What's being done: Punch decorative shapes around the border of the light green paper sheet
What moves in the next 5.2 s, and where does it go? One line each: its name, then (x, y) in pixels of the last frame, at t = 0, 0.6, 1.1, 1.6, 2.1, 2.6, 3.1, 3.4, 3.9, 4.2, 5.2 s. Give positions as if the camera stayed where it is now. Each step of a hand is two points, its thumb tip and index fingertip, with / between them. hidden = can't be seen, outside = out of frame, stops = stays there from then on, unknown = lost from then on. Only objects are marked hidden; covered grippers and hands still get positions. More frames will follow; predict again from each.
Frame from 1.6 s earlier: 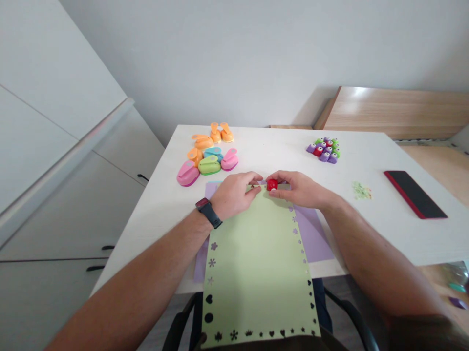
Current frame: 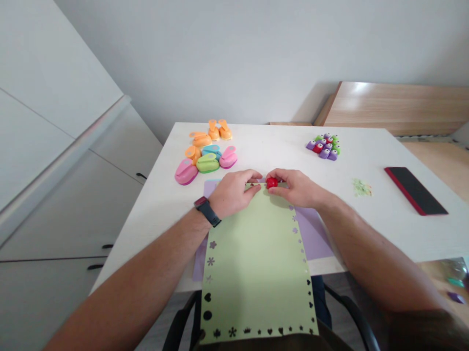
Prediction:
small red craft punch: (272, 182) (271, 183) (272, 183) (268, 185) (269, 184) (268, 185) (269, 184) (269, 182) (269, 180) (268, 180) (273, 172)
left hand: (259, 186)/(263, 179) (259, 186)/(264, 179) (267, 194)/(266, 179) (275, 198)/(271, 181) (275, 197)/(271, 182) (276, 197)/(269, 184) (275, 198)/(271, 180) (273, 198)/(267, 179) (261, 186)/(262, 181) stops
right hand: (270, 190)/(267, 185) (270, 190)/(268, 186) (271, 190)/(267, 186) (271, 194)/(262, 187) (270, 193)/(263, 188) (270, 192)/(264, 188) (270, 193)/(264, 187) (270, 190)/(265, 185) (269, 187)/(264, 182) (268, 186)/(264, 182) (271, 173)/(270, 173)

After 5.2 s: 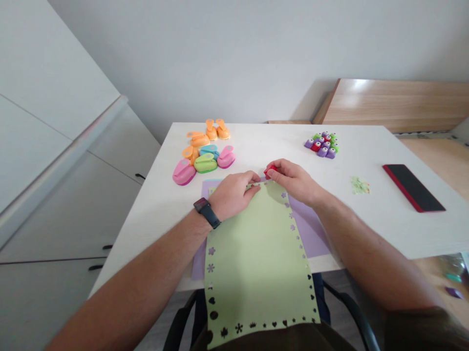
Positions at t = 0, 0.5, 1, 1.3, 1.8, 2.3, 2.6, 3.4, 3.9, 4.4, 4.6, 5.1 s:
small red craft punch: (270, 172) (281, 169) (285, 173) (284, 175) (285, 175) (282, 177) (283, 175) (366, 170) (339, 165) (314, 162) (306, 155) (305, 154)
right hand: (269, 172)/(268, 172) (280, 164)/(278, 169) (272, 180)/(267, 180) (270, 183)/(265, 184) (270, 181)/(268, 186) (268, 181)/(268, 187) (269, 180)/(269, 186) (356, 174)/(355, 176) (355, 171)/(352, 171) (311, 167)/(309, 158) (304, 159)/(304, 155) (327, 145)/(324, 148)

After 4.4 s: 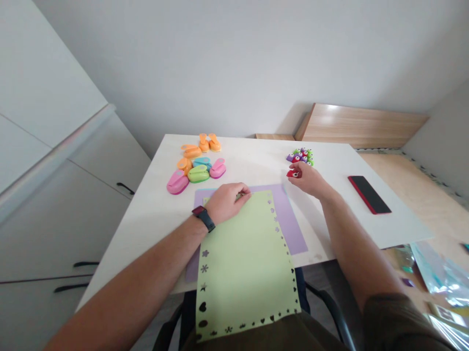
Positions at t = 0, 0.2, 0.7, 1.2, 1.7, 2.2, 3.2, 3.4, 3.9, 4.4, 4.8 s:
small red craft punch: (293, 174) (288, 168) stops
right hand: (291, 178)/(290, 170) (286, 171)/(286, 167) (304, 160)/(302, 162) (312, 169)/(312, 175) (293, 157)/(288, 155) (274, 159)/(269, 156) unknown

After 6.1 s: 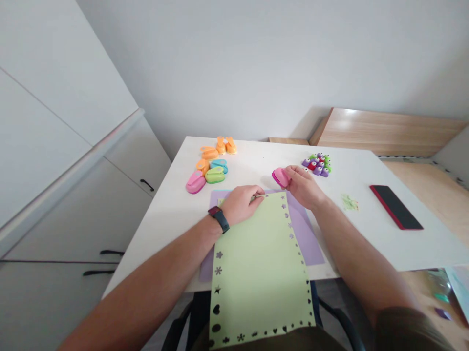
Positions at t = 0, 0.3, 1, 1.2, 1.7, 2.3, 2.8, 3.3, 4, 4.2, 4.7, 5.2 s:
pink lever craft punch: (281, 177) (282, 181) (282, 180) (283, 178) (280, 181) (278, 185) (275, 191) stops
right hand: (288, 169)/(288, 175) (283, 176)/(283, 171) (281, 182)/(282, 172) (284, 178)/(282, 171) (285, 181)/(280, 173) (284, 182)/(277, 176) (279, 188)/(271, 183) (277, 191)/(270, 187) stops

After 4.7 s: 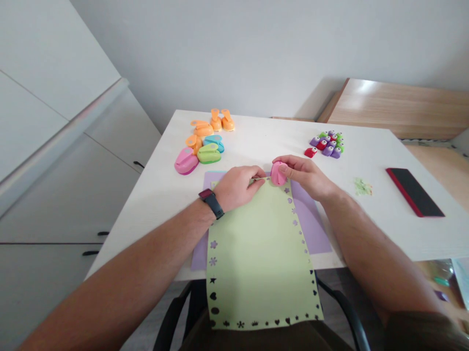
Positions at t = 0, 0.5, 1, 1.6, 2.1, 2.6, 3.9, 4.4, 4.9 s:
pink lever craft punch: (278, 174) (278, 176) (278, 176) (278, 178) (278, 177) (279, 177) (282, 175) (284, 172) (289, 163)
right hand: (281, 167)/(273, 167) (280, 169)/(272, 169) (279, 170)/(271, 171) (279, 172)/(272, 172) (278, 172)/(271, 173) (278, 172)/(272, 172) (282, 170)/(277, 169) (286, 167)/(279, 164) (293, 155)/(286, 154)

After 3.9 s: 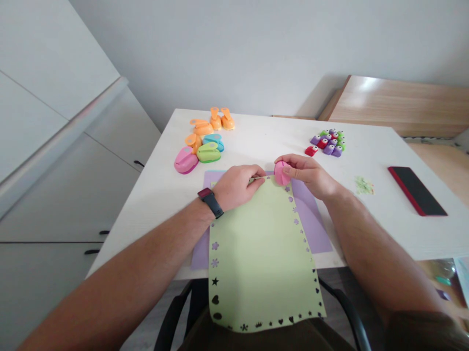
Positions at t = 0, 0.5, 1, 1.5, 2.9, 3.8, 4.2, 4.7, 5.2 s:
pink lever craft punch: (282, 174) (284, 171) (289, 162) (282, 170) (279, 176) stops
right hand: (282, 169)/(276, 168) (286, 165)/(279, 162) (293, 153)/(286, 152) (286, 164)/(279, 159) (279, 170)/(272, 172) stops

